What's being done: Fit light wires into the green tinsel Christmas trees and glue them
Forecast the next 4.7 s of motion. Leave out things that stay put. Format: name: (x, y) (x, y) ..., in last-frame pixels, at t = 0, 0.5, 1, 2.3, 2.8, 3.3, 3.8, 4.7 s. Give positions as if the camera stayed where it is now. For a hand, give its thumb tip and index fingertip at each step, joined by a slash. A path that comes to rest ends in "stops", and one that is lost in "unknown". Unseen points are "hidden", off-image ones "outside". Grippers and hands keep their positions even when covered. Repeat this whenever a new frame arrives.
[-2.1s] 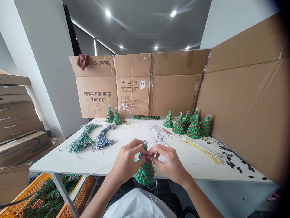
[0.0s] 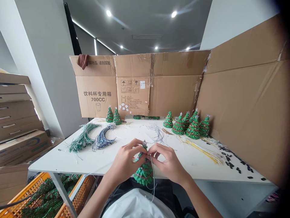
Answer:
green and white light wires: (154, 176) (151, 175) (148, 182) (148, 179) (153, 179) (155, 183) (153, 184) (167, 184)

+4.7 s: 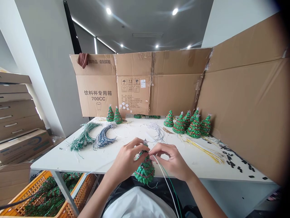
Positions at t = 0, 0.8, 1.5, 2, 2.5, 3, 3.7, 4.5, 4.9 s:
green and white light wires: (169, 183) (174, 177) (174, 178) (173, 180) (171, 181) (173, 180) (170, 179) (175, 179) (171, 181)

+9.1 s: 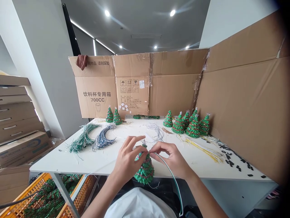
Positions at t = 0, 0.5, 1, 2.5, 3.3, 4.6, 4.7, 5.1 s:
green and white light wires: (174, 178) (174, 178) (174, 177) (169, 180) (168, 180) (165, 178) (166, 179) (164, 180)
right hand: (150, 153)/(150, 154) (149, 153)/(150, 155) (149, 153)/(150, 155) (149, 154)/(155, 158) (151, 156)/(156, 159) (148, 154)/(151, 158) (148, 154)/(151, 158) (147, 154)/(148, 158)

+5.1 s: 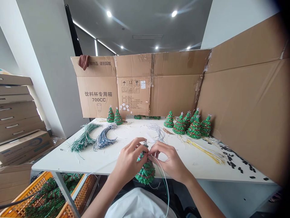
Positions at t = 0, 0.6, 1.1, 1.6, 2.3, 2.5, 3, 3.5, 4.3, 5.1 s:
green and white light wires: (165, 180) (169, 179) (167, 178) (169, 180) (173, 179) (173, 180) (177, 179) (177, 179) (170, 180) (171, 179)
right hand: (149, 155)/(150, 158) (149, 155)/(151, 159) (150, 158)/(152, 161) (150, 158)/(154, 162) (152, 156)/(156, 159) (153, 155)/(156, 158) (154, 152)/(158, 155) (154, 151)/(156, 153) (154, 151)/(156, 153) (155, 150)/(156, 151)

